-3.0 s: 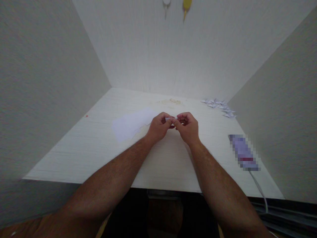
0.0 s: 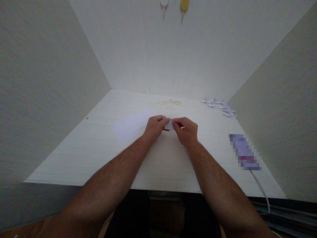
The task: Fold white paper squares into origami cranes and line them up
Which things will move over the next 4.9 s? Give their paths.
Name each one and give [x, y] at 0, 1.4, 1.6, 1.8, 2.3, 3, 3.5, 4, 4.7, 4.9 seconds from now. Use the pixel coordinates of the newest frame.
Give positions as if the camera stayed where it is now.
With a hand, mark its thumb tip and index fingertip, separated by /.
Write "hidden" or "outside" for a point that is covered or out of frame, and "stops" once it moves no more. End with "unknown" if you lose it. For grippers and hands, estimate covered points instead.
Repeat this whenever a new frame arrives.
partly folded white origami paper: [169, 124] [169, 125] [170, 125] [170, 126] [170, 127] [169, 126] [169, 127] [169, 126] [170, 130] [172, 132]
left hand: [170, 119]/[170, 123] [171, 122]/[171, 119] [171, 123]/[171, 120] [171, 124]/[171, 120] [171, 125]/[172, 121] [171, 127]/[170, 120] [171, 124]/[169, 119] [172, 124]/[169, 114] [171, 126]/[170, 124] [172, 130]/[171, 125]
right hand: [174, 122]/[171, 122] [175, 122]/[173, 122] [174, 122]/[175, 124] [172, 124]/[175, 126] [172, 126]/[175, 126] [171, 127]/[174, 128] [170, 125]/[173, 129] [171, 125]/[173, 129] [172, 126]/[174, 127] [173, 128]/[173, 124]

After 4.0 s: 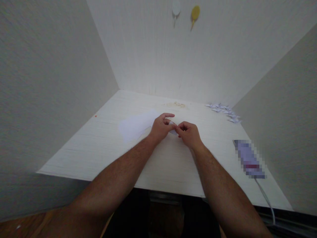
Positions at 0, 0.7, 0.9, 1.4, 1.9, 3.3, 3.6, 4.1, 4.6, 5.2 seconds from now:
left hand: [177, 126]/[174, 116] [175, 128]/[174, 126] [176, 132]/[175, 127] [174, 131]/[175, 124] [175, 128]/[171, 126] [179, 131]/[175, 132] [178, 131]/[174, 132] [178, 131]/[174, 132] [178, 127]/[173, 130] [178, 129]/[175, 130]
right hand: [175, 127]/[178, 131] [177, 128]/[178, 129] [178, 130]/[177, 127] [180, 125]/[181, 121] [179, 130]/[176, 127] [178, 127]/[182, 127] [179, 127]/[182, 126] [179, 127]/[180, 126] [178, 126]/[181, 122] [177, 128]/[180, 129]

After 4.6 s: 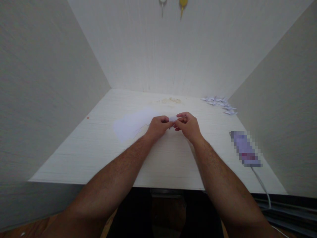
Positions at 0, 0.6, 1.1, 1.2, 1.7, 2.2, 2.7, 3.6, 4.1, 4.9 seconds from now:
left hand: [174, 123]/[169, 127] [174, 126]/[171, 126] [174, 123]/[171, 124] [174, 122]/[171, 124] [171, 119]/[168, 121] [170, 116]/[167, 119] [171, 118]/[170, 121] [173, 122]/[171, 121] [171, 123]/[170, 120] [173, 121]/[170, 121]
right hand: [175, 122]/[177, 118] [174, 124]/[177, 125] [173, 123]/[177, 121] [173, 122]/[176, 120] [170, 124]/[174, 127] [171, 123]/[172, 127] [170, 125]/[173, 130] [172, 121]/[174, 122] [175, 122]/[176, 121] [177, 124]/[173, 123]

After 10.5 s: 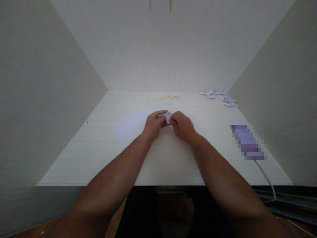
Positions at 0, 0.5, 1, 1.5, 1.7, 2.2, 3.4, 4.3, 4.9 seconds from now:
left hand: [168, 117]/[168, 112] [168, 117]/[169, 112] [172, 121]/[173, 114] [172, 121]/[174, 116] [171, 121]/[173, 115] [170, 122]/[173, 116] [170, 121]/[173, 119] [173, 121]/[172, 115] [172, 118]/[170, 116]
right hand: [173, 121]/[171, 124] [171, 123]/[171, 125] [172, 121]/[172, 122] [175, 120]/[176, 122] [176, 117]/[177, 119] [175, 118]/[175, 119] [173, 128]/[172, 128] [174, 120]/[176, 121] [174, 119]/[177, 113]

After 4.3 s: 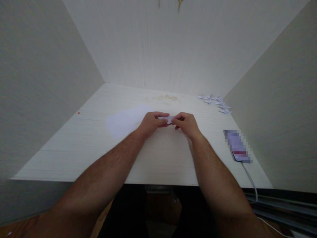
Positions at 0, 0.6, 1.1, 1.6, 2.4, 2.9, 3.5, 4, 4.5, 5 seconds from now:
left hand: [170, 121]/[169, 115] [170, 118]/[168, 116] [167, 116]/[165, 113] [169, 118]/[167, 115] [169, 115]/[166, 113] [171, 117]/[169, 118] [172, 117]/[171, 121] [172, 118]/[170, 122] [172, 117]/[168, 120] [172, 118]/[167, 121]
right hand: [171, 120]/[173, 121] [171, 119]/[175, 113] [173, 115]/[176, 116] [176, 115]/[177, 114] [178, 118]/[175, 116] [172, 118]/[172, 113] [172, 116]/[172, 117] [171, 116]/[172, 118] [172, 115]/[175, 119] [178, 111]/[177, 112]

